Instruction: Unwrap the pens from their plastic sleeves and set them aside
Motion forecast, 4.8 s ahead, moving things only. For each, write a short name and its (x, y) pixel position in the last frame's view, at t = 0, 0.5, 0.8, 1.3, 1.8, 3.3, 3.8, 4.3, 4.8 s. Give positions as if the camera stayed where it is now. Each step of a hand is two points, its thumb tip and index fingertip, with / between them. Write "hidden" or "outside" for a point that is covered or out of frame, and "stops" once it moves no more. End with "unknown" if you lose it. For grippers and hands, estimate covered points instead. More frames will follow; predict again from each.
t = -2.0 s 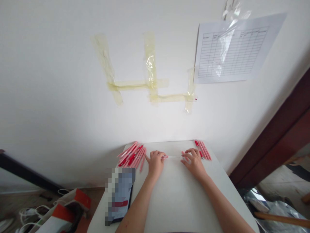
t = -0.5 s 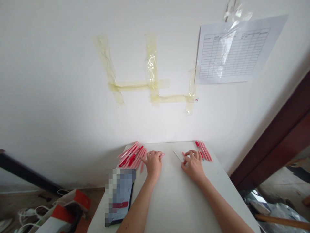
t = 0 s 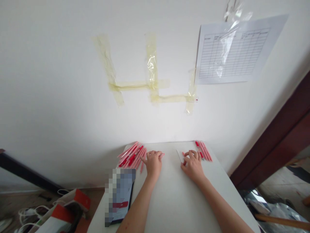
pink pen barrel front section: (162, 155) (162, 155) (164, 156) (172, 162) (172, 157) (171, 159) stops
small pink pen tip: hidden hidden hidden hidden (180, 159) (176, 165) stops
left hand: (160, 157)/(162, 155) (161, 157)/(163, 155) (164, 157)/(166, 156) (174, 163)/(176, 161) (169, 160)/(169, 155) (166, 156)/(170, 153) (167, 156)/(168, 154) (166, 157)/(168, 155) (164, 155)/(167, 152)
right hand: (183, 162)/(185, 166) (182, 161)/(185, 165) (182, 160)/(184, 161) (180, 162)/(177, 159) (183, 158)/(182, 158) (177, 165)/(176, 165) stops

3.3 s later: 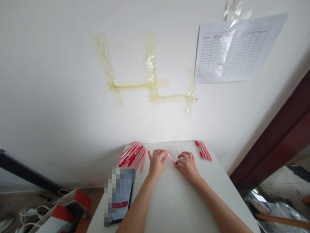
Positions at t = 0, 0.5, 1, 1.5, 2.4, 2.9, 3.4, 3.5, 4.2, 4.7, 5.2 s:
left hand: (166, 156)/(169, 153) (166, 156)/(168, 154) (166, 156)/(168, 155) (164, 154)/(167, 152) (160, 154)/(163, 152) (166, 157)/(168, 153) (172, 161)/(173, 157) (173, 162)/(174, 159) (170, 160)/(171, 159) stops

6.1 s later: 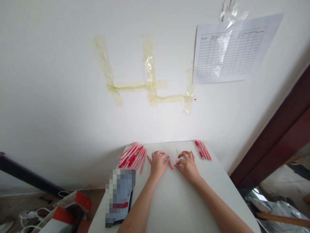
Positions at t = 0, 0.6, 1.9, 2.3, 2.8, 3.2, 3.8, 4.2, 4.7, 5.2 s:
thin white pen refill: (178, 154) (178, 154) (178, 154) (178, 154) (179, 156) (177, 155) (169, 156) (173, 158) stops
left hand: (168, 159)/(169, 158) (169, 160)/(169, 158) (171, 159)/(173, 158) (175, 156)/(178, 154) (177, 153)/(179, 156) (173, 152)/(175, 154) (160, 155)/(164, 157) (164, 157)/(166, 160) (165, 157)/(167, 159) (168, 159)/(170, 160)
right hand: (176, 164)/(177, 165) (176, 165)/(177, 165) (185, 159)/(186, 160) (185, 159)/(184, 160) (185, 159)/(184, 160) (185, 158)/(184, 160) (185, 157)/(183, 157) stops

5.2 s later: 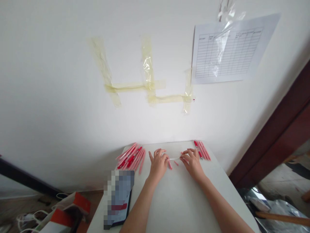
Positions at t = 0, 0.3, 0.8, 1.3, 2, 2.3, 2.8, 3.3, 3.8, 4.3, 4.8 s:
thin white pen refill: (173, 159) (169, 157) (168, 157) (167, 156) (169, 158) (173, 160) (174, 154) (183, 152) stops
pink pen barrel rear section: (182, 154) (182, 154) (183, 155) (180, 155) (178, 157) (177, 160) (180, 155) (185, 156) (185, 156) (185, 156) hidden
left hand: (167, 160)/(169, 160) (166, 158)/(167, 159) (164, 158)/(165, 158) (163, 158)/(164, 158) (166, 159)/(167, 159) (168, 160)/(170, 160) (166, 160)/(167, 152) (166, 160)/(167, 155) (165, 160)/(167, 156) (166, 161)/(168, 157) (174, 166)/(174, 162)
right hand: (182, 158)/(180, 158) (184, 156)/(184, 151) (186, 157)/(186, 157) (184, 156)/(184, 154) (183, 158)/(181, 156) (180, 160)/(178, 158) (183, 157)/(182, 156) (186, 157)/(189, 160) (186, 158)/(189, 159) (186, 158)/(188, 157) (178, 164)/(179, 162)

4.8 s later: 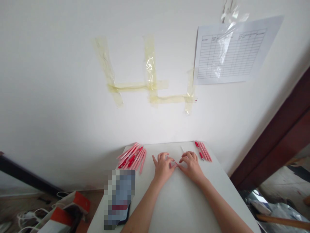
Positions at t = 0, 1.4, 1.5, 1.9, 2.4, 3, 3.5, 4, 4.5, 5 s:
small pink pen tip: (177, 164) (181, 158) (181, 158) (179, 160) (177, 161) (176, 161) (176, 161) (176, 162) (180, 159) (179, 160)
left hand: (175, 166)/(175, 162) (173, 164)/(175, 164) (172, 163)/(174, 163) (171, 162)/(173, 162) (172, 162)/(173, 162) (173, 162)/(174, 163) (174, 163)/(175, 163) (172, 163)/(175, 161) stops
right hand: (179, 164)/(180, 162) (185, 158)/(184, 159) (184, 159)/(184, 159) (182, 160)/(182, 160) (181, 162)/(180, 161) (180, 163)/(179, 160) (180, 163)/(178, 161) (180, 162)/(179, 161) (183, 160)/(182, 159) (183, 160)/(182, 160)

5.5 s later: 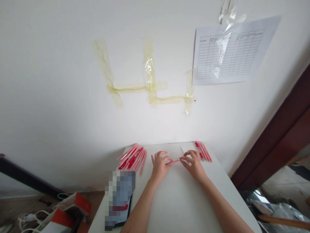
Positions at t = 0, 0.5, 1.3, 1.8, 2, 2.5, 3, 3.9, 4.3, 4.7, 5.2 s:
thin white pen refill: (183, 151) (183, 151) (181, 152) (179, 155) (179, 156) (176, 159) hidden hidden hidden hidden hidden
pink pen barrel front section: (172, 162) (171, 159) (169, 158) (166, 157) (166, 157) (169, 159) (172, 161) stops
pink pen barrel rear section: hidden (186, 157) (186, 154) (184, 156) (184, 156) (181, 158) (180, 159) stops
small pink pen tip: (178, 161) (176, 158) (173, 157) (170, 156) (170, 157) (173, 159) hidden hidden hidden hidden hidden
left hand: (172, 164)/(172, 162) (171, 161)/(172, 158) (168, 160)/(169, 158) (164, 159)/(166, 157) (165, 160)/(166, 158) (167, 162)/(168, 160) stops
right hand: (182, 161)/(180, 159) (186, 158)/(186, 153) (189, 156)/(189, 155) (188, 156)/(187, 155) (187, 156)/(186, 155) (185, 158)/(183, 156) (184, 159)/(182, 157) (182, 160)/(183, 156) (183, 159)/(183, 159) (183, 159)/(184, 162) (183, 159)/(185, 162)

